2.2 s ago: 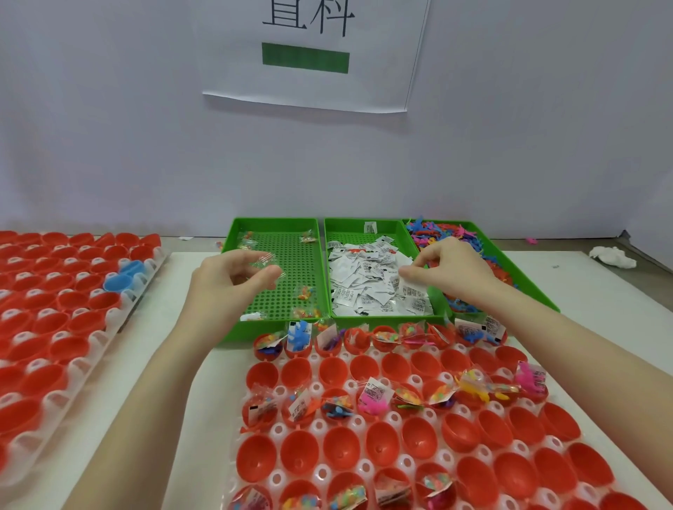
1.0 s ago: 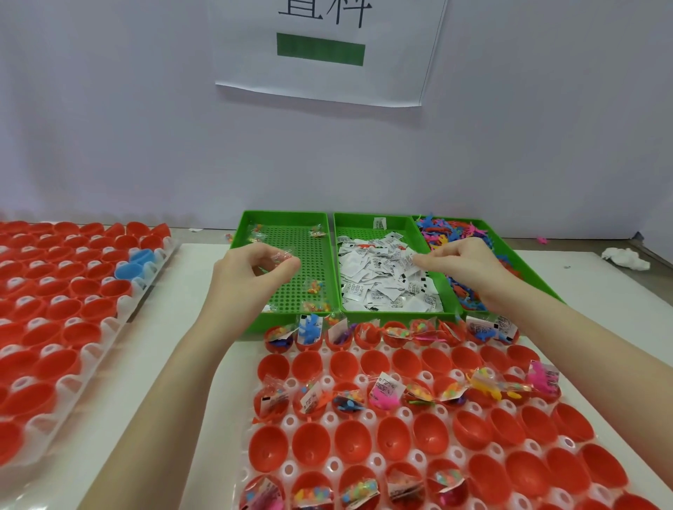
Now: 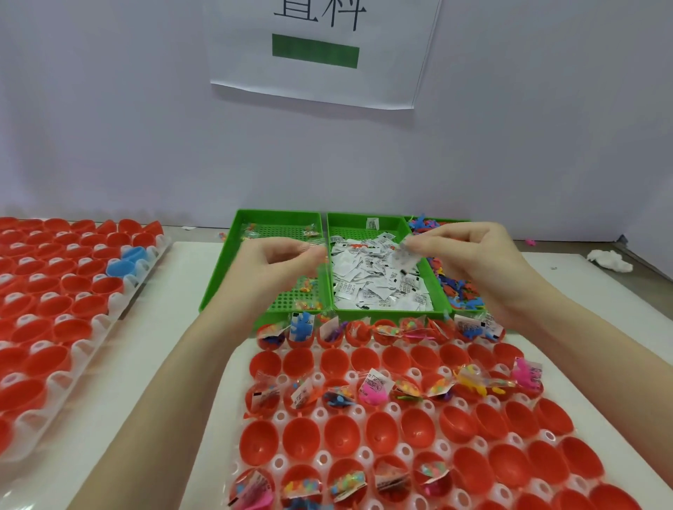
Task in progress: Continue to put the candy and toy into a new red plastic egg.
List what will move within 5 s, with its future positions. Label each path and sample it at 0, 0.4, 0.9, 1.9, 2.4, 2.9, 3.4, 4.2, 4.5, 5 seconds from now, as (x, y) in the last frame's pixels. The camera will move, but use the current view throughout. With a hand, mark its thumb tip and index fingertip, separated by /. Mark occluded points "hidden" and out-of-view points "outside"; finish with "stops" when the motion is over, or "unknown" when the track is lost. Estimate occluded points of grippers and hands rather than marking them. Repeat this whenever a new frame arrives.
white paper sachet: (405, 256) (426, 300) (476, 349) (523, 390) (500, 426) (484, 451) (472, 469) stops
small red plastic toy: hidden (524, 284) (572, 309) (548, 394) hidden hidden hidden hidden hidden hidden
small blue plastic toy: hidden hidden hidden hidden hidden hidden hidden (475, 289) (494, 261) (504, 249)
left hand: (334, 248)/(333, 260) (445, 309)/(444, 322) (487, 331)/(480, 408) (543, 370)/(543, 449) (513, 460)/(487, 434) (411, 332)/(396, 343) (288, 274)/(285, 269) (311, 294)/(315, 288) (302, 303)/(303, 287) (272, 251)/(272, 273)
right hand: (402, 241)/(404, 246) (424, 282)/(427, 293) (604, 234)/(475, 272) (577, 414)/(521, 346) (474, 424)/(490, 440) (443, 466)/(434, 442) (494, 330)/(493, 328) (464, 298)/(480, 288) (480, 265)/(486, 258) (501, 246)/(490, 246)

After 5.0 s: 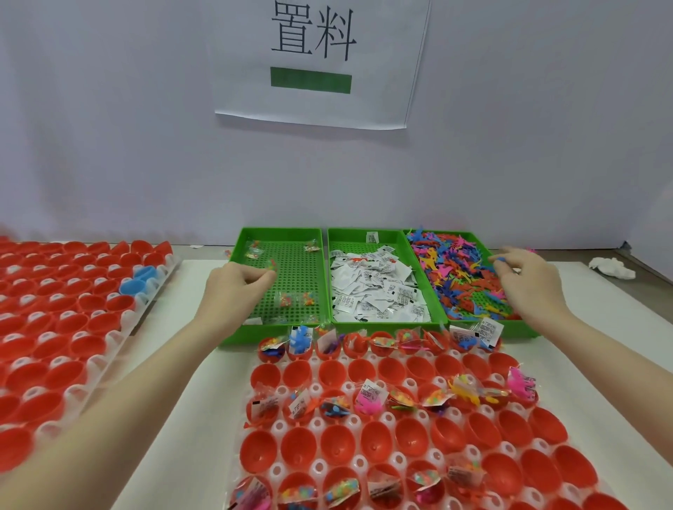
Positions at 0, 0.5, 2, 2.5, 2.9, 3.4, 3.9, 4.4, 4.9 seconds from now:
clear candy packet: (269, 267) (269, 251) hidden hidden hidden hidden hidden hidden hidden
small blue plastic toy: (498, 260) (408, 286) (493, 311) (510, 326) (477, 373) (487, 384) (519, 414) (514, 447) (508, 458)
white paper sachet: hidden hidden (434, 326) (438, 332) (468, 355) (488, 381) (518, 412) (511, 445) (487, 472)
left hand: (273, 268)/(273, 289) (257, 253)/(274, 267) (444, 329)/(454, 351) (451, 330)/(459, 336) (484, 366)/(487, 369) (503, 400)/(514, 411) (543, 435)/(524, 425) (478, 465)/(473, 416) (495, 473)/(481, 449)
right hand: (496, 257)/(486, 257) (373, 305)/(398, 299) (446, 303)/(430, 314) (527, 343)/(491, 310) (512, 392)/(474, 315) (473, 407)/(485, 341) (529, 423)/(516, 414) (508, 431)/(529, 457) (472, 459)/(468, 451)

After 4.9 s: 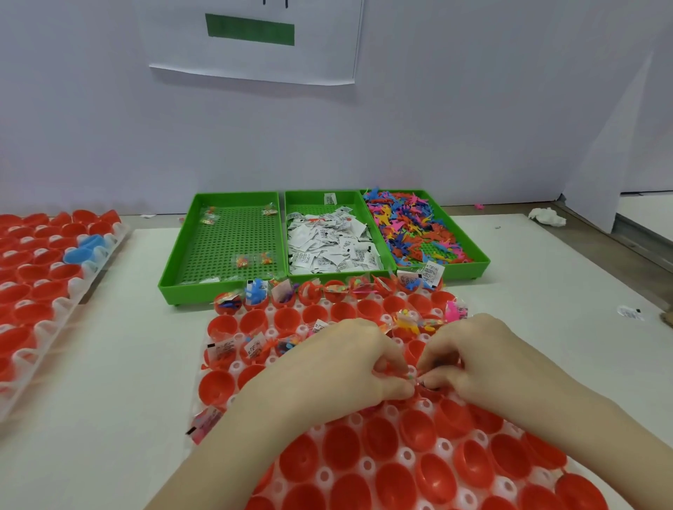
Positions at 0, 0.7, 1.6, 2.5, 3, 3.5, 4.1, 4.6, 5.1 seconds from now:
small blue plastic toy: (440, 372) (434, 384) stops
clear candy packet: hidden hidden hidden (176, 231) hidden hidden hidden (280, 236) hidden
white paper sachet: hidden hidden hidden hidden hidden hidden (342, 232) (314, 214) (366, 267)
left hand: (424, 379)/(417, 365) (230, 230)/(231, 225) (242, 243)/(236, 231) (182, 224)/(186, 220) (191, 225)/(195, 221) (214, 227)/(218, 224) (224, 229)/(229, 225) (282, 236)/(300, 236) (365, 246)/(395, 253)
right hand: (410, 376)/(407, 370) (423, 237)/(425, 240) (426, 209)/(426, 224) (342, 255)/(361, 253) (348, 220)/(370, 237) (342, 218)/(353, 219) (334, 223)/(351, 230) (313, 210)/(312, 209) (390, 286)/(338, 258)

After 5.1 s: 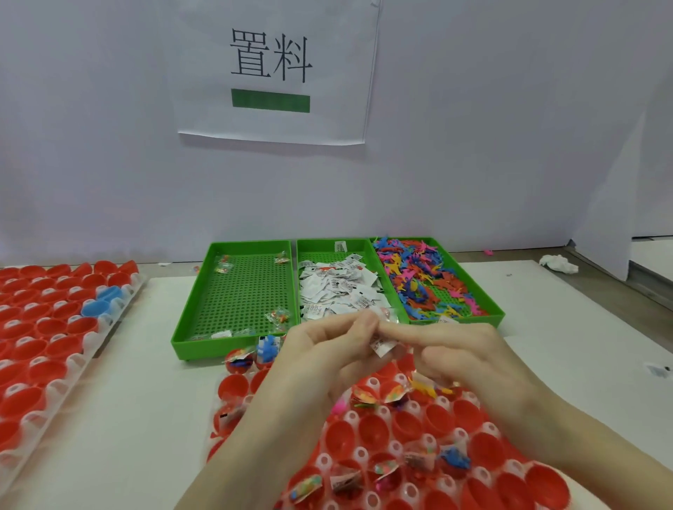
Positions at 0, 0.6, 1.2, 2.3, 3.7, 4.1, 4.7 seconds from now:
white paper sachet: (383, 339) (410, 347) (427, 378) (492, 440) hidden hidden hidden
small red plastic toy: hidden hidden (431, 367) (491, 447) stops
left hand: (382, 317)/(411, 323) (409, 325)/(433, 320) (432, 341)/(450, 338) (418, 347)/(436, 343) (260, 327)/(251, 312) (242, 319)/(232, 318) (212, 317)/(240, 300)
right hand: (408, 359)/(355, 329) (432, 340)/(394, 286) (437, 373)/(438, 275) (492, 444)/(482, 445) (402, 307)/(400, 293) (413, 278)/(419, 287) (416, 274)/(422, 290)

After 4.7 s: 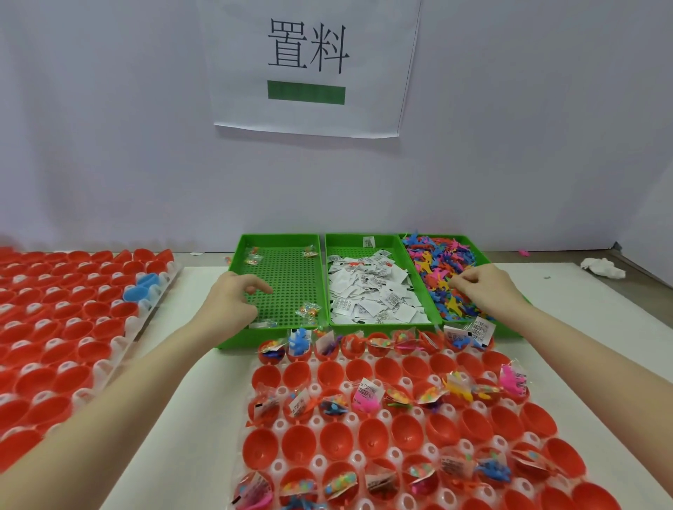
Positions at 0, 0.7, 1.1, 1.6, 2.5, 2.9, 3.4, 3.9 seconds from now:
clear candy packet: hidden (285, 275) (305, 290) (347, 317) hidden hidden hidden hidden
white paper sachet: hidden hidden (387, 300) (375, 294) (442, 381) (463, 395) (460, 399) hidden
small red plastic toy: hidden hidden hidden hidden (520, 390) (501, 394) (486, 392) (569, 406)
left hand: (244, 308)/(271, 292) (290, 281)/(274, 252) (299, 298)/(285, 278) (345, 319)/(343, 304) (459, 386)/(449, 353) (512, 397)/(519, 380) (487, 401)/(526, 378) (555, 402)/(535, 364)
right hand: (449, 273)/(455, 290) (379, 303)/(396, 304) (378, 296)/(386, 298) (376, 298)/(384, 302) (544, 396)/(491, 369) (560, 444)/(505, 375) (531, 437)/(490, 380) (567, 416)/(564, 405)

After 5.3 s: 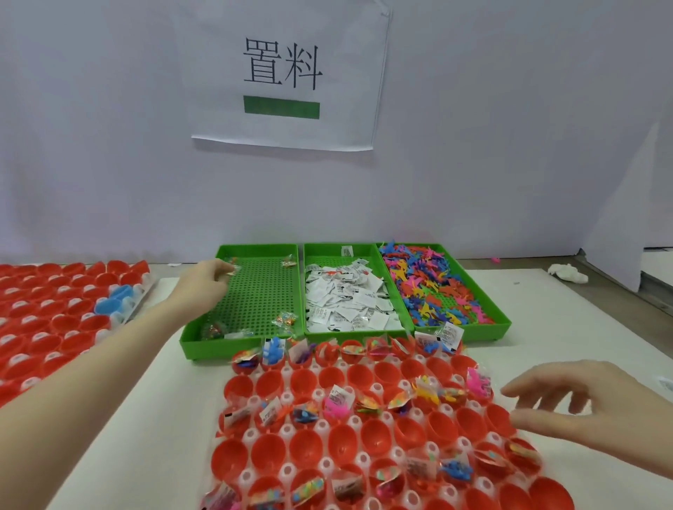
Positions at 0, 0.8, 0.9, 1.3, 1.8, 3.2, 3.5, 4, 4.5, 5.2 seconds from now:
clear candy packet: (231, 269) (236, 312) (234, 314) (223, 323) (196, 345) hidden outside outside stops
small blue plastic toy: hidden hidden hidden (420, 308) hidden outside outside outside stops
left hand: (225, 274)/(230, 265) (243, 320)/(248, 307) (234, 309)/(244, 306) (226, 287)/(236, 284) (193, 349)/(207, 342) outside outside outside (269, 313)/(270, 303) (279, 315)/(277, 310)
right hand: (497, 425)/(489, 384) (418, 306)/(420, 287) (408, 318)/(415, 289) (419, 306)/(420, 289) (435, 281)/(426, 282) outside outside outside (428, 305)/(437, 293) (433, 279)/(439, 275)

